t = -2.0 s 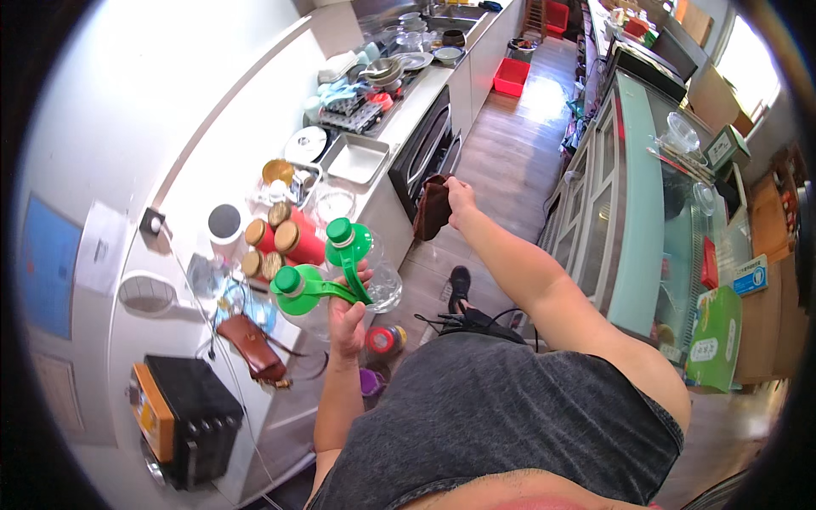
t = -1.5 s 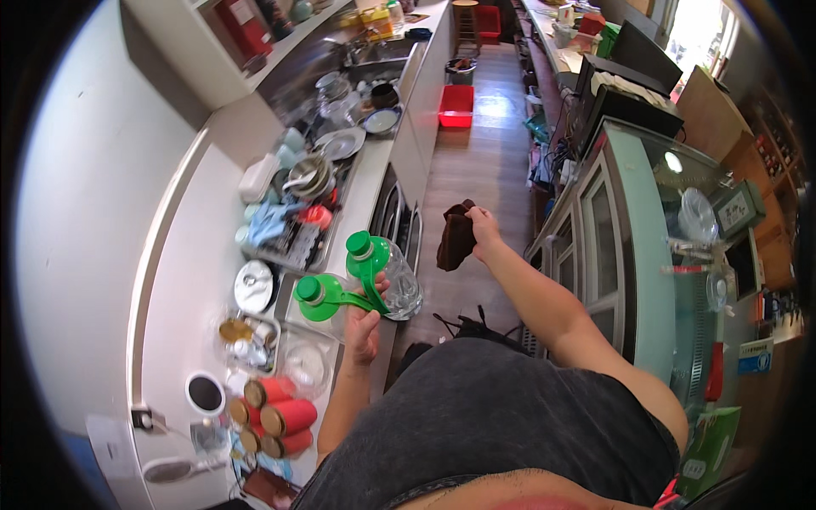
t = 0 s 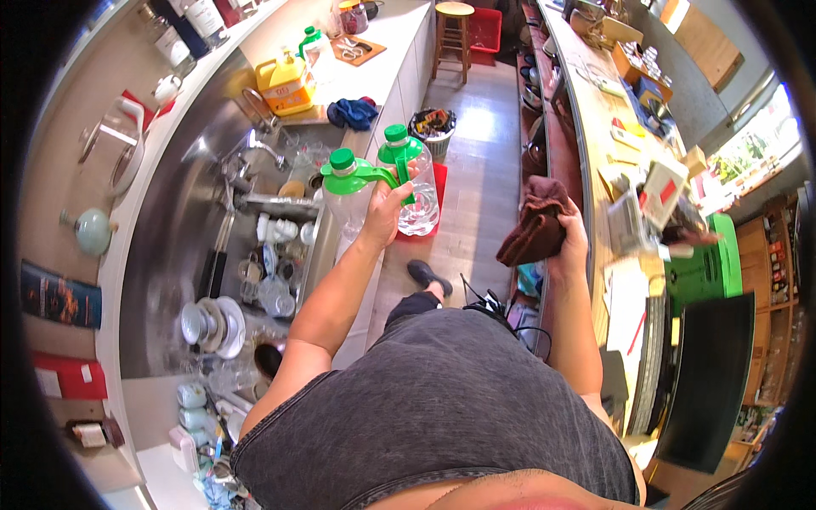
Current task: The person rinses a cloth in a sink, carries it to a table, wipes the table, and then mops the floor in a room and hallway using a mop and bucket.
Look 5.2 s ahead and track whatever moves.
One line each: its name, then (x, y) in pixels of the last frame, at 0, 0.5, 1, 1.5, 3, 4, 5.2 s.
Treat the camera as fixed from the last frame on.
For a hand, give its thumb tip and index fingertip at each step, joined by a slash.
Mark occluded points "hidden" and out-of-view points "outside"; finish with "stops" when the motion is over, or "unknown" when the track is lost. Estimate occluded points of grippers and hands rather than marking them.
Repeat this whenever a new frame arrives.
dark brown cloth: (534, 223) (519, 98) (473, 33) (469, 35) (343, 95) (356, 99) (325, 156)
clear plastic bottle with green cap and handle: (411, 181) (391, 46) (368, 33) (361, 38) (339, 33) stops
clear plastic bottle with green cap and handle: (352, 189) (359, 46) (349, 40) (348, 56) (341, 57) stops
chrome swivel faucet: (251, 159) (251, 159) (251, 159) (251, 159) (233, 150) (238, 157) (236, 149)
left hand: (408, 184)/(410, 166) (378, 57)/(378, 54) (338, 44)/(343, 48) (333, 68)/(345, 72) (259, 150)/(249, 163) (246, 172)/(235, 169) (287, 187)/(301, 181)
right hand: (563, 216)/(555, 192) (536, 91)/(534, 82) (478, 26)/(472, 21) (475, 29)/(468, 25) (348, 72)/(336, 80) (360, 79)/(350, 85) (331, 123)/(324, 132)

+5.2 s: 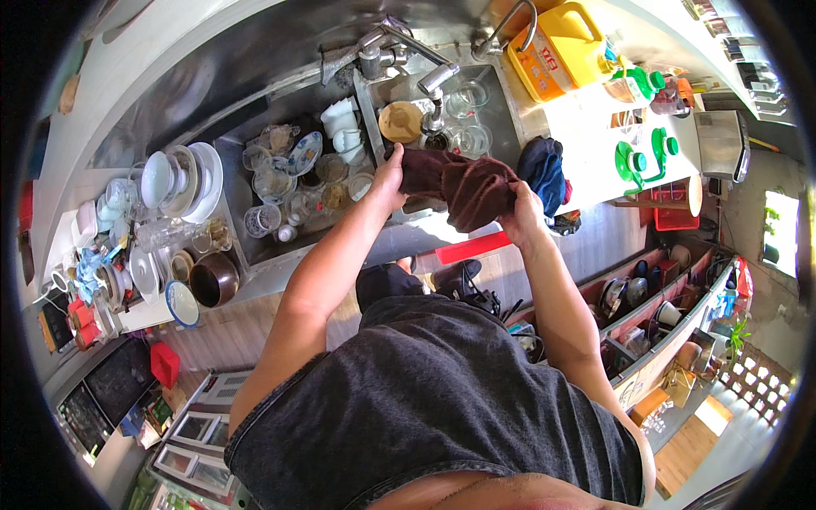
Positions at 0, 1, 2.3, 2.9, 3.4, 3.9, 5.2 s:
dark brown cloth: (462, 186) (461, 176) (398, 143) (451, 150) (435, 156) (436, 157) (416, 155)
left hand: (400, 144)/(417, 152) (461, 177)/(470, 173) (377, 124)/(397, 119) (421, 129)/(432, 132) (419, 131)/(431, 135) (430, 134)/(419, 130) (412, 131)/(411, 133)
right hand: (511, 184)/(495, 173) (483, 150)/(458, 157) (427, 122)/(416, 121) (467, 144)/(464, 125) (449, 146)/(447, 126) (446, 145)/(443, 134) (430, 140)/(432, 135)

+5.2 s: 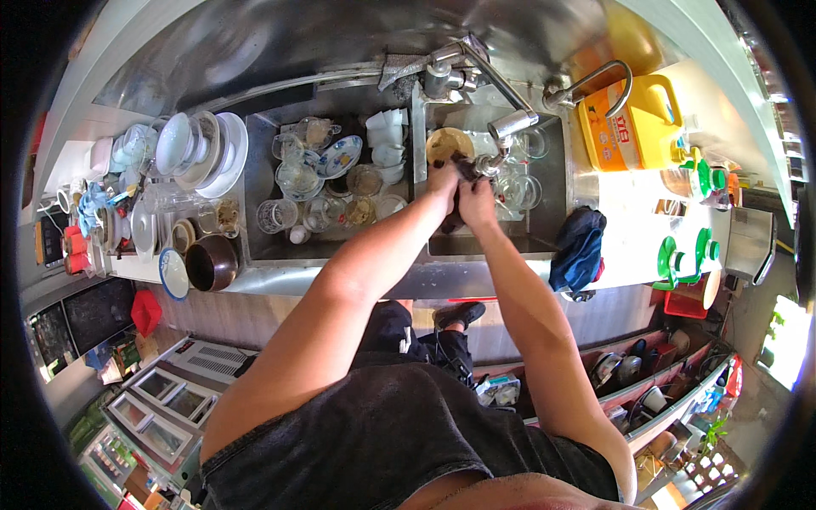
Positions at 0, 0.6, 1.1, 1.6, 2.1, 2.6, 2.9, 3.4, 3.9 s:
dark brown cloth: (458, 191) (466, 181) (476, 201) (467, 191) (463, 205) (481, 190) (508, 191) (474, 192) (468, 196)
left hand: (461, 165)/(459, 166) (458, 149)/(473, 155) (476, 166)/(470, 166) (462, 158)/(463, 162) (463, 163)/(451, 158) (469, 208)/(465, 202) (453, 163)/(457, 163) (454, 163)/(446, 162) (465, 170)/(466, 169)
right hand: (477, 180)/(479, 175) (484, 181)/(480, 170) (488, 181)/(488, 179) (482, 187)/(484, 172) (478, 192)/(478, 181) (524, 178)/(504, 165) (547, 172)/(514, 158) (513, 163)/(483, 170) (481, 177)/(486, 178)

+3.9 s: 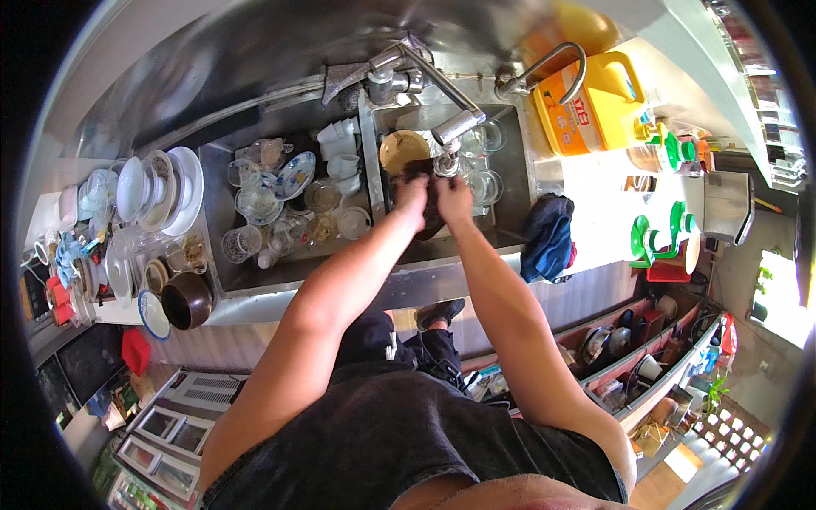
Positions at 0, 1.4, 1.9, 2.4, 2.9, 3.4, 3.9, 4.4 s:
dark brown cloth: (428, 198) (437, 195) (442, 197) (440, 204) (431, 211) (446, 218) (507, 210) (550, 186)
left hand: (423, 172)/(423, 171) (431, 177)/(414, 167) (413, 191)/(437, 191) (425, 167)/(457, 181) (422, 169)/(449, 207) (425, 193)/(445, 188) (518, 201)/(514, 197) (541, 139)/(532, 154)
right hand: (439, 177)/(445, 178) (467, 183)/(455, 180) (472, 189)/(455, 181) (452, 186)/(450, 175) (434, 189)/(434, 181) (462, 209)/(473, 198) (470, 241)/(464, 230) (554, 176)/(573, 163)

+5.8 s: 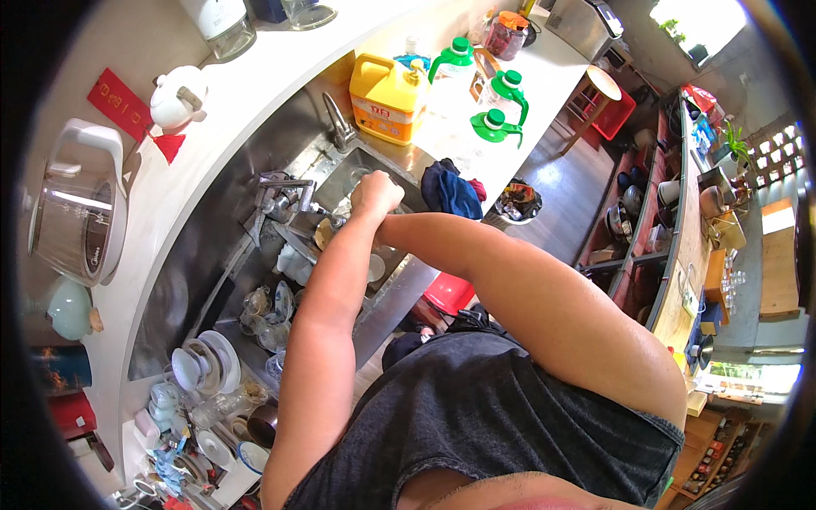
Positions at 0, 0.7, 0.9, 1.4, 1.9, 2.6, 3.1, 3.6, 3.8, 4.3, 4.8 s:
dark brown cloth: hidden (403, 214) (446, 210) (610, 216) (618, 243) (602, 216) (609, 190) (626, 184) (633, 191) (611, 200) (605, 173)
left hand: (392, 187)/(388, 187) (385, 172)/(401, 187) (402, 185)/(414, 188) (303, 242)/(297, 230) (298, 197)/(296, 180) (297, 251)/(278, 239) (581, 206)/(577, 186) (590, 164)/(584, 161) (614, 153)/(615, 146) (604, 188)/(597, 172) (603, 215)/(577, 191)
right hand: (358, 242)/(357, 236) (422, 249)/(415, 212) (460, 234)/(462, 190) (631, 225)/(634, 205) (640, 260)/(645, 239) (632, 227)/(628, 204) (649, 168)/(633, 161) (671, 151)/(661, 150) (665, 182)/(662, 162) (624, 174)/(620, 164) (611, 142)/(608, 129)

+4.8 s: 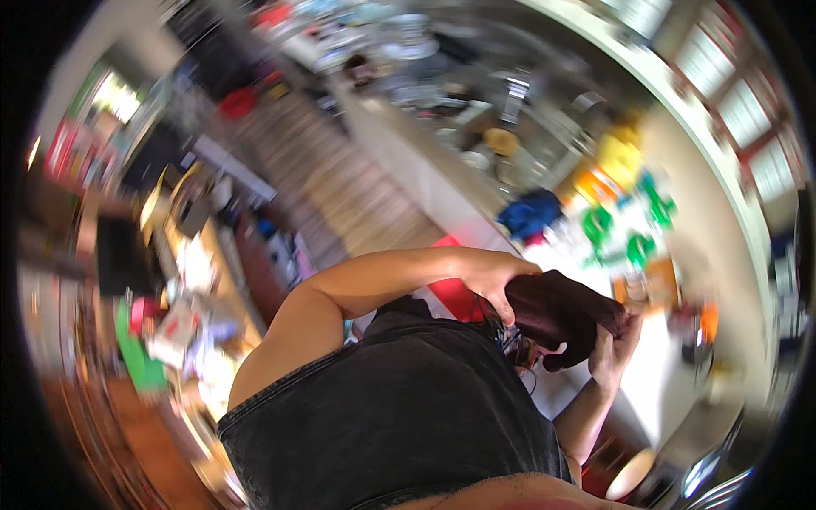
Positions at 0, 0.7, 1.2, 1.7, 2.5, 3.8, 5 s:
dark brown cloth: (561, 316) (319, 142) (265, 110) (241, 62) (223, 49) (171, 90) (107, 190)
left hand: (508, 319)/(538, 286) (284, 134)/(296, 128) (223, 120)/(245, 110) (221, 77)/(229, 75) (210, 57)/(216, 55) (167, 101)/(170, 101) (106, 188)/(107, 196)
right hand: (601, 316)/(615, 314) (364, 100)/(365, 95) (292, 70)/(289, 69) (257, 38)/(258, 36) (234, 31)/(234, 30) (170, 78)/(170, 80) (99, 191)/(97, 200)

